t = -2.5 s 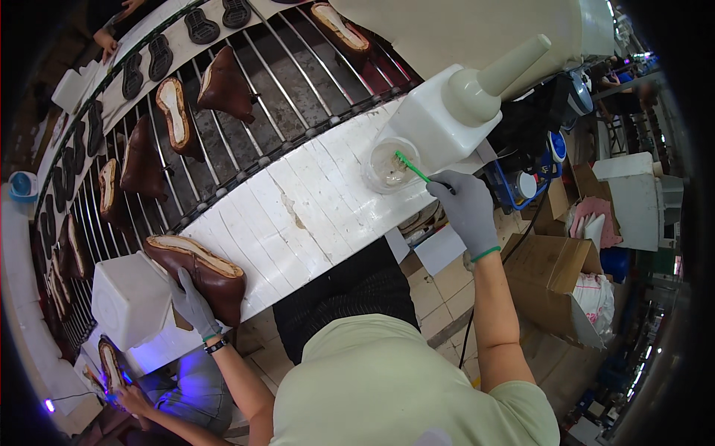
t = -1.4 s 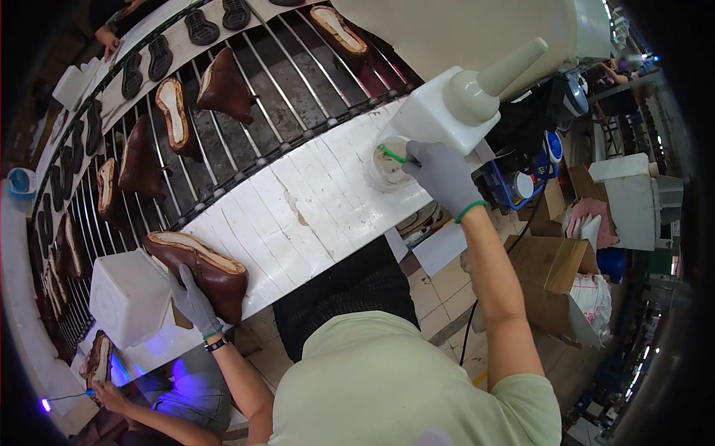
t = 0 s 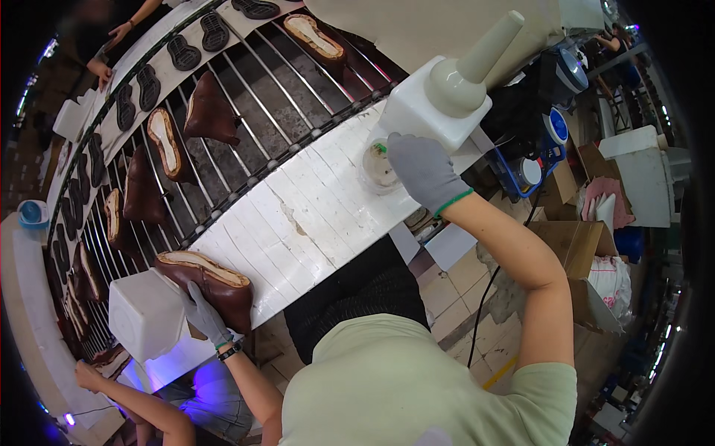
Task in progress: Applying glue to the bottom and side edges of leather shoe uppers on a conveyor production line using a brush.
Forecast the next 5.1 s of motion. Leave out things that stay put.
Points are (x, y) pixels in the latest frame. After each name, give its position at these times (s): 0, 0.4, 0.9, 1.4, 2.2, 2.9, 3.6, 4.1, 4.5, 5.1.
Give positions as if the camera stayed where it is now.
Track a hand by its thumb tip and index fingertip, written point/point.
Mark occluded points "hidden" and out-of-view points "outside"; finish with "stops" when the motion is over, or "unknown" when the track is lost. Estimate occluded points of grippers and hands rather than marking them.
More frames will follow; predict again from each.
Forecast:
green toothbrush: (385, 151) (386, 152) (386, 158) (392, 168) (407, 157) (405, 179) (401, 187) (404, 181) (410, 194) (410, 194)
left hand: (189, 284)/(186, 281) (190, 284)/(183, 281) (191, 284)/(182, 281) (189, 283)/(183, 281) (190, 285)/(185, 282) (193, 282)/(184, 281) (194, 282)/(184, 282) (195, 285)/(184, 285) (204, 271)/(190, 269) (204, 274)/(193, 271)
right hand: (401, 157)/(401, 153) (396, 155)/(398, 149) (401, 161)/(398, 154) (407, 165)/(405, 160) (424, 155)/(424, 151) (422, 176)/(428, 177) (410, 191)/(413, 198) (400, 198)/(398, 188) outside unknown

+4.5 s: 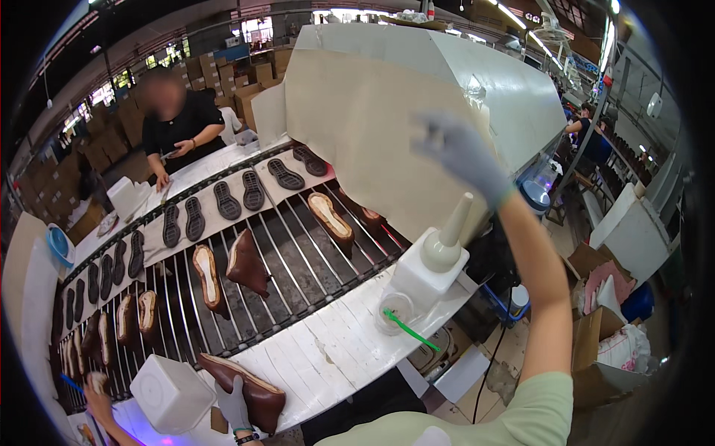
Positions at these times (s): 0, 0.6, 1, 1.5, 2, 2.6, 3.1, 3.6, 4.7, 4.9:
green toothbrush: (412, 332) (412, 332) (412, 332) (404, 323) (421, 309) (357, 327) (366, 340) (375, 349) (368, 326) (367, 330)
glue-stained cardboard pad: (409, 19) (402, 16) (330, 139) (336, 340) (349, 339) (340, 333) (345, 336) (347, 338) (339, 339) (336, 340)
left hand: (236, 379)/(220, 375) (236, 381)/(223, 377) (239, 353)/(236, 337) (306, 343)/(310, 337) (322, 339)/(328, 338) (315, 332)/(322, 334) (317, 334)/(319, 333) (317, 333)/(320, 332) (310, 338)/(310, 334) (309, 338)/(310, 335)
right hand: (417, 147)/(418, 122) (413, 20)/(426, 22) (374, 134)/(367, 129) (405, 334)/(407, 326) (428, 318)/(424, 311) (366, 331)/(365, 327) (372, 344)/(369, 345) (382, 357)/(383, 355) (375, 331)/(375, 326) (374, 333)/(373, 328)

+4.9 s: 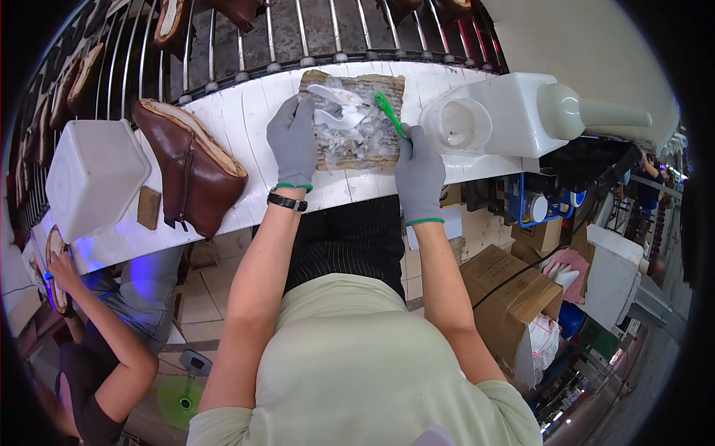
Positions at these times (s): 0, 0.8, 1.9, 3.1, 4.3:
green toothbrush: (399, 128) (402, 140) (424, 177) (382, 181) (414, 146)
left hand: (308, 101)/(310, 98) (311, 102)/(314, 98) (312, 100)/(312, 95) (310, 100)/(310, 96) (324, 157)/(291, 117)
right hand: (405, 138)/(405, 130) (406, 156)/(410, 144) (427, 189)/(425, 176) (389, 205)/(387, 182) (425, 157)/(429, 157)

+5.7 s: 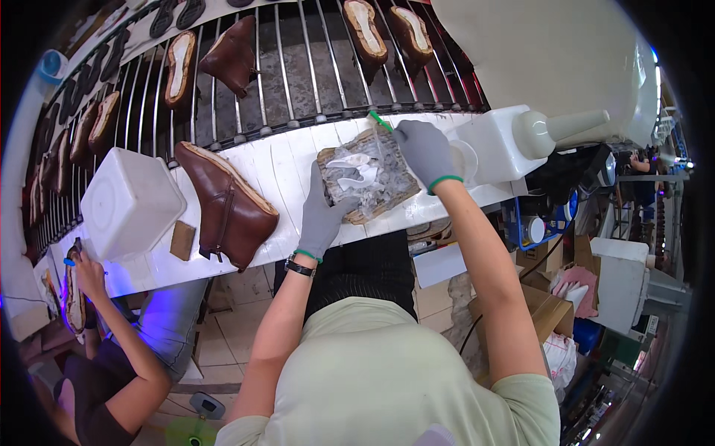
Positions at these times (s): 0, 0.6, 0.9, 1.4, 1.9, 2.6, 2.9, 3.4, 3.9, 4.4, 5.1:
green toothbrush: (389, 127) (391, 166) (396, 186) (387, 202) (383, 219) (413, 176) (384, 188) (398, 206) (392, 174) (427, 188) hidden
glue-stained cardboard pad: (368, 175) (361, 170) (362, 171) (358, 172) (361, 170) (352, 178) (349, 179) (351, 180) (347, 174) (357, 148) hidden
left hand: (354, 200)/(315, 161) (364, 204)/(352, 190) (365, 207)/(354, 195) (359, 209)/(354, 219) (361, 208)/(355, 208) (354, 214)/(343, 203) (351, 215)/(339, 203) (352, 215)/(341, 203) (352, 214)/(344, 204) (365, 189)/(358, 174) (286, 198)/(286, 183)
right hand: (400, 136)/(403, 136) (398, 184)/(399, 171) (400, 210)/(400, 193) (386, 237)/(392, 210) (388, 254)/(389, 230) (419, 193)/(418, 183) (400, 213)/(396, 194) (403, 215)/(398, 218) (399, 186)/(399, 188) (414, 193)/(407, 204) unknown

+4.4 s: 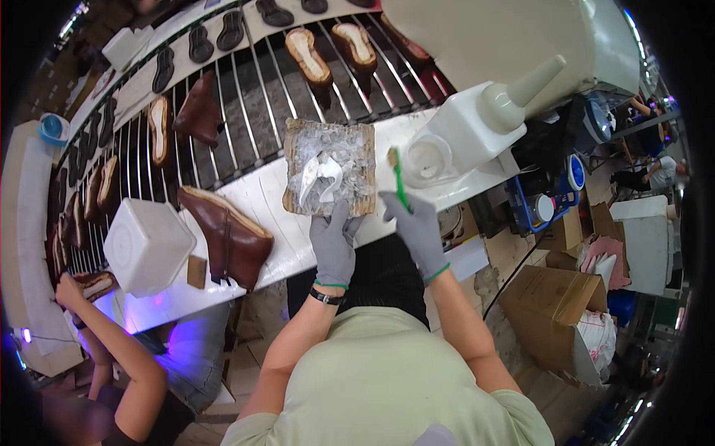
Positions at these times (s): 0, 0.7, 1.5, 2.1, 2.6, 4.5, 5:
green toothbrush: (401, 190) hidden outside (457, 184) (443, 178) (454, 181) (443, 176)
brown leather boot upper: (229, 235) (229, 235) (230, 241) (245, 208) (281, 243) (296, 227) (293, 228)
left hand: (343, 203)/(336, 191) (274, 223)/(272, 210) (228, 225)/(212, 229) (237, 208)/(225, 196) (310, 243)/(283, 225) (165, 157)/(159, 143) (282, 209)/(268, 212)

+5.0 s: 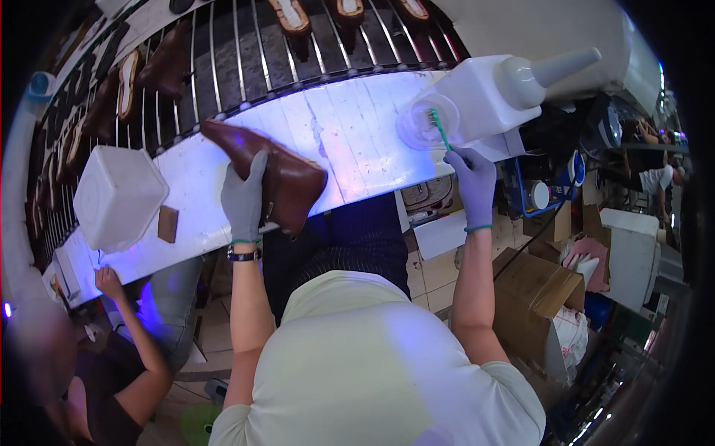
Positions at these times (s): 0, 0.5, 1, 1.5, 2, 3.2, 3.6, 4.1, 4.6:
green toothbrush: (445, 138) (461, 135) (343, 219) (348, 220) (351, 146) (342, 197) (346, 162) (341, 250) (326, 212)
brown leather boot upper: (274, 176) (237, 142) (305, 200) (318, 204) (323, 203) (317, 198) (313, 199) (307, 197) (307, 195)
left hand: (263, 154)/(248, 158) (283, 154)/(252, 134) (277, 205)/(309, 178) (326, 196)/(287, 175) (316, 195)/(288, 171) (293, 190)/(309, 170) (308, 201)/(294, 169) (330, 201)/(295, 163) (326, 215)/(306, 155)
right hand: (450, 153)/(449, 150) (463, 140)/(449, 126) (356, 224)/(347, 203) (356, 222)/(351, 202) (358, 155)/(362, 151) (356, 204)/(356, 195) (357, 181)/(360, 175) (356, 242)/(347, 225) (342, 217)/(329, 191)

